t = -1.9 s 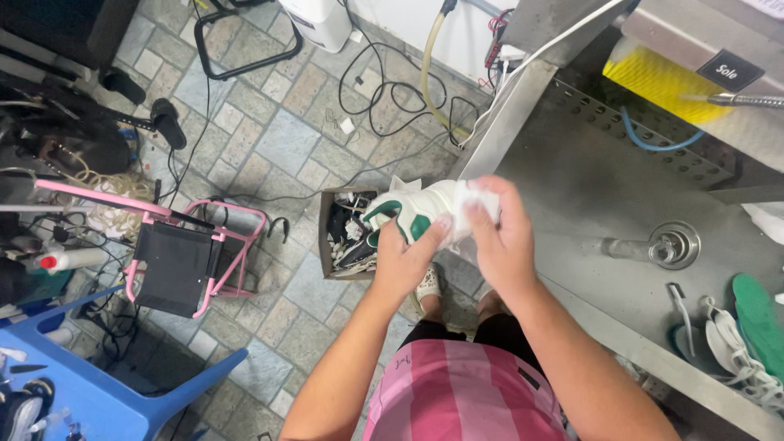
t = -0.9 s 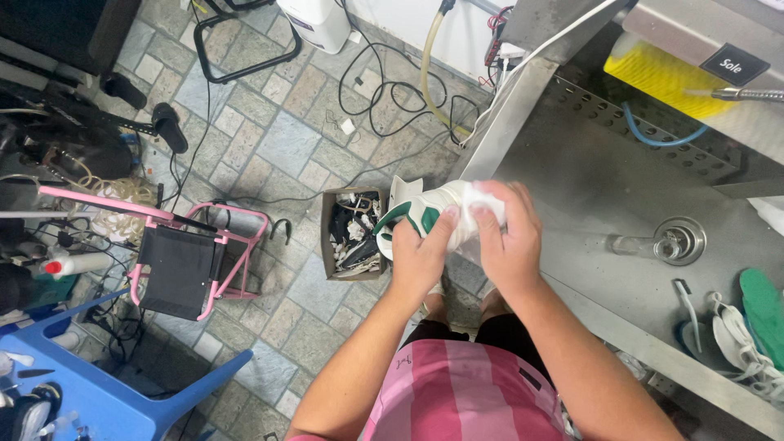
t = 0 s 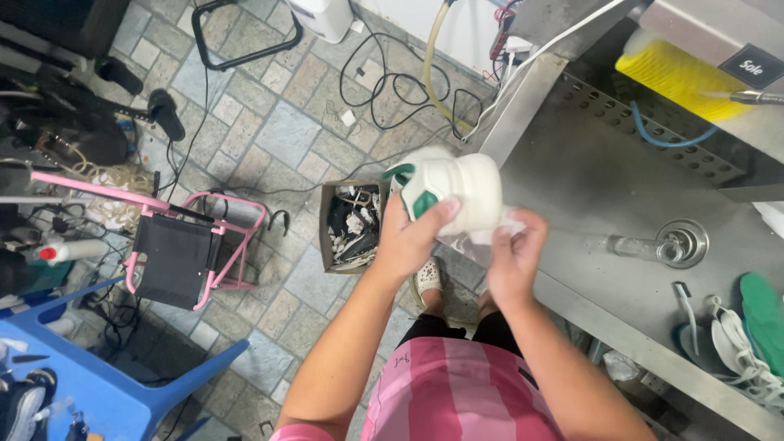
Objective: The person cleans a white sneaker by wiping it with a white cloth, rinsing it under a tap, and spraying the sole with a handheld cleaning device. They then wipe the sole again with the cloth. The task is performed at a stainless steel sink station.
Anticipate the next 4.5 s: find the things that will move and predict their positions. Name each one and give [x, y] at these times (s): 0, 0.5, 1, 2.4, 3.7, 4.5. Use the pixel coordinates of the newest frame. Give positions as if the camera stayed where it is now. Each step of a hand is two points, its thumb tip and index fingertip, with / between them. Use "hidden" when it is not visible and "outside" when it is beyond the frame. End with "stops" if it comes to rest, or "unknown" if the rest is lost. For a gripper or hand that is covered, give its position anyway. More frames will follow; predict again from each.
white sneaker with green lining: [451, 192] [461, 199] [469, 208] [480, 213] [437, 240] [427, 222]
small white cleaning pad: [507, 225] [503, 225] [517, 173] [519, 137] [529, 249] [506, 246]
left hand: [454, 203]/[457, 182] [445, 293]/[436, 276] [469, 252]/[466, 242] [461, 257]/[449, 250] [481, 228]/[491, 228] [452, 211]/[457, 203]
right hand: [499, 227]/[514, 213] [495, 230]/[502, 210] [503, 169]/[519, 159] [526, 128]/[522, 133] [518, 239]/[516, 226] [505, 251]/[515, 233]

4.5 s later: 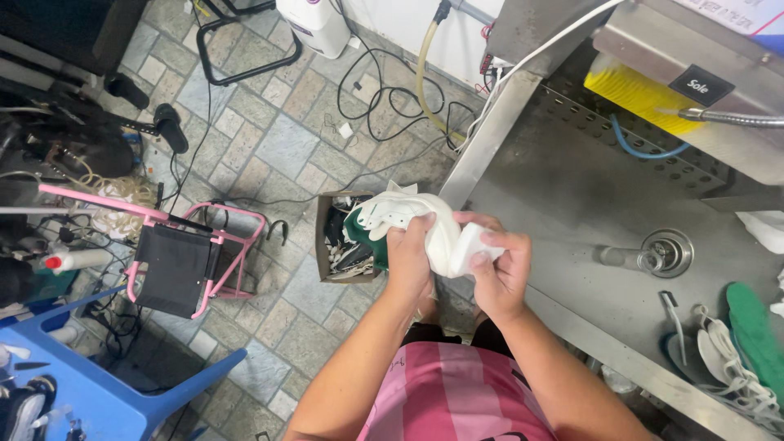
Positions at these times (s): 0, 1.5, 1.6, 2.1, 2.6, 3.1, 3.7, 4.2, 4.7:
white sneaker with green lining: [404, 225] [414, 223] [414, 225] [430, 244] [443, 218] [439, 213] [444, 219] [438, 223] [447, 234]
small white cleaning pad: [474, 249] [468, 251] [456, 271] [482, 174] [506, 198] [467, 233] [497, 197] [490, 203] [512, 203]
left hand: [428, 216]/[434, 207] [438, 287]/[440, 251] [436, 288]/[438, 250] [423, 321]/[440, 279] [445, 274]/[425, 197] [443, 271]/[422, 199] [440, 277]/[427, 202] [440, 287]/[410, 209] [432, 309]/[414, 270]
right hand: [473, 254]/[482, 237] [465, 247]/[464, 230] [451, 269]/[453, 249] [472, 168]/[482, 158] [513, 186]/[515, 184] [458, 231]/[464, 221] [487, 195]/[490, 190] [475, 194]/[480, 191] [518, 197]/[514, 183]

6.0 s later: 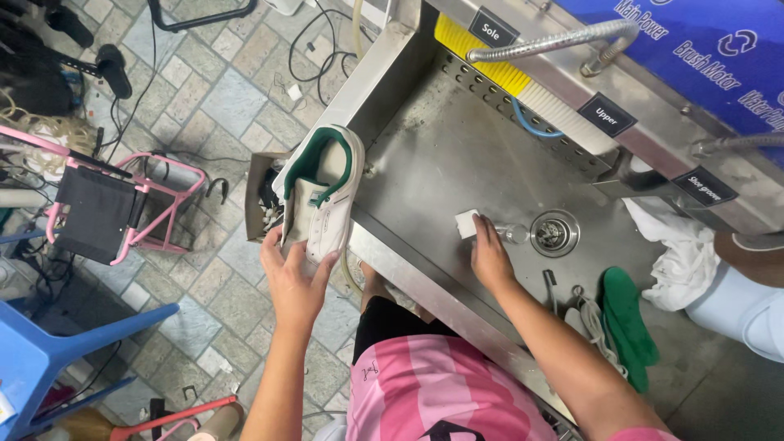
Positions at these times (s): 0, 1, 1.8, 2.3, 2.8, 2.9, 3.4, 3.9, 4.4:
white sneaker with green lining: [321, 196] [324, 186] [325, 191] [314, 212] [319, 194] [323, 197] [333, 193] [352, 194] [343, 228]
small white cleaning pad: [467, 223] [470, 220] [474, 224] [460, 207] [428, 187] [413, 178] [347, 184] [307, 236] [334, 191]
clear glass bottle: [510, 232] [493, 233] [526, 223] stops
left hand: [336, 256]/[309, 241] [340, 251]/[313, 237] [341, 254]/[312, 238] [306, 257]/[301, 252] [316, 227]/[309, 207] [318, 225]/[312, 193] [309, 192]/[333, 190] [325, 187]/[345, 189] [272, 171]/[357, 193]
right hand: [476, 246]/[476, 219] [491, 249]/[501, 222] [468, 250]/[488, 224] [461, 185]/[457, 200] [430, 190]/[436, 162] [410, 184]/[414, 161] [338, 205]/[340, 183] [322, 253]/[307, 233] [334, 213]/[333, 197]

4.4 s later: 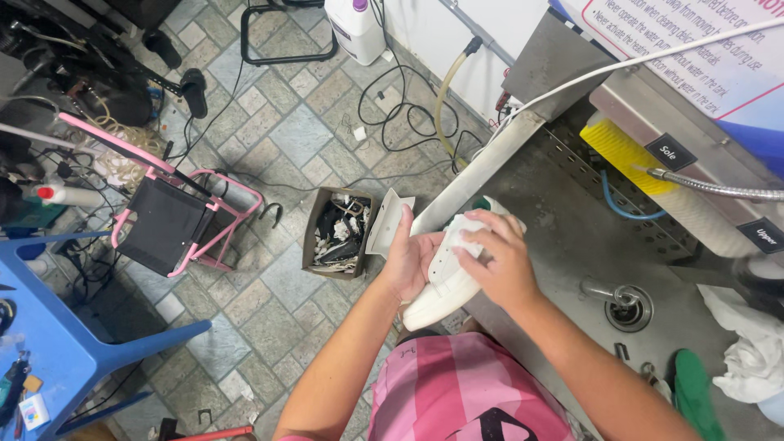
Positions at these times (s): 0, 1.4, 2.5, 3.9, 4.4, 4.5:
white sneaker with green lining: [456, 269] [446, 243] [424, 201] [425, 215] [420, 208] [418, 208]
small white cleaning pad: [469, 236] [461, 226] [466, 198] [493, 202] [507, 199] [507, 197]
left hand: [400, 207]/[471, 238] [397, 219]/[442, 217] [454, 254]/[438, 234] [464, 180]/[480, 197] [472, 230]/[463, 200] [449, 254]/[443, 190]
right hand: [458, 255]/[462, 241] [471, 246]/[472, 235] [466, 217]/[472, 202] [493, 224]/[494, 213] [495, 216]/[510, 201] [497, 213]/[511, 197]

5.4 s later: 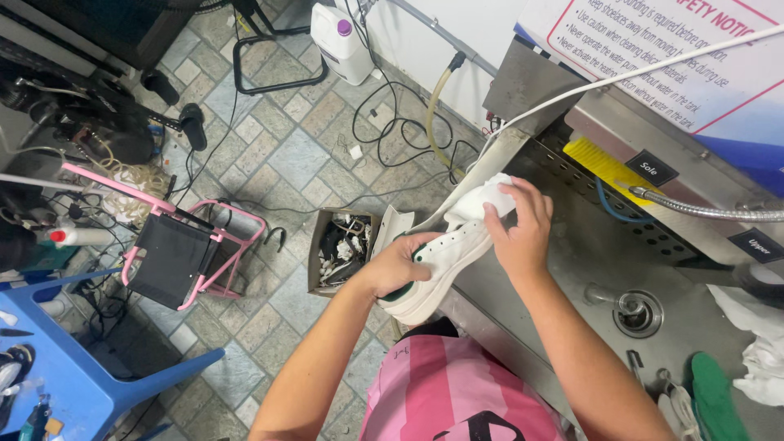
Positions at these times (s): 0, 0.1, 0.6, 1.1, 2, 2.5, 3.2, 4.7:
white sneaker with green lining: [451, 251] [453, 253] [449, 255] [449, 258] [455, 251] [447, 249] [409, 236] [422, 241]
small white cleaning pad: [495, 196] [506, 194] [457, 236] [448, 249] [458, 232] [449, 240] [473, 216] [499, 226]
left hand: [433, 276]/[451, 243] [433, 275]/[452, 234] [429, 266]/[449, 222] [429, 267]/[452, 220] [435, 268]/[462, 219] [416, 273]/[448, 216] [401, 295]/[442, 236] [388, 285]/[385, 282]
right hand: [488, 208]/[501, 189] [493, 207]/[508, 188] [459, 248]/[463, 227] [459, 259]/[463, 241] [459, 240]/[461, 222] [454, 256]/[454, 238] [472, 233]/[474, 213] [478, 232]/[503, 215]

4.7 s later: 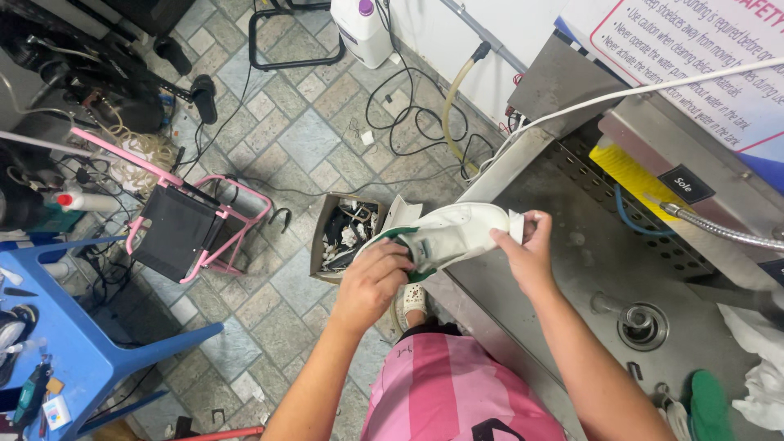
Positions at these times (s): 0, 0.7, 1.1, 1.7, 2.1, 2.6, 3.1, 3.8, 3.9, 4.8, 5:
white sneaker with green lining: [439, 238] [527, 289] outside outside outside outside outside outside outside outside outside
small white cleaning pad: [517, 227] [640, 301] outside outside outside outside outside outside outside outside outside
left hand: [403, 282]/[400, 280] [463, 313]/[463, 253] [583, 428]/[634, 396] outside outside outside outside outside outside outside outside
right hand: [495, 232]/[522, 216] [608, 298]/[647, 292] outside outside outside outside outside outside outside outside outside

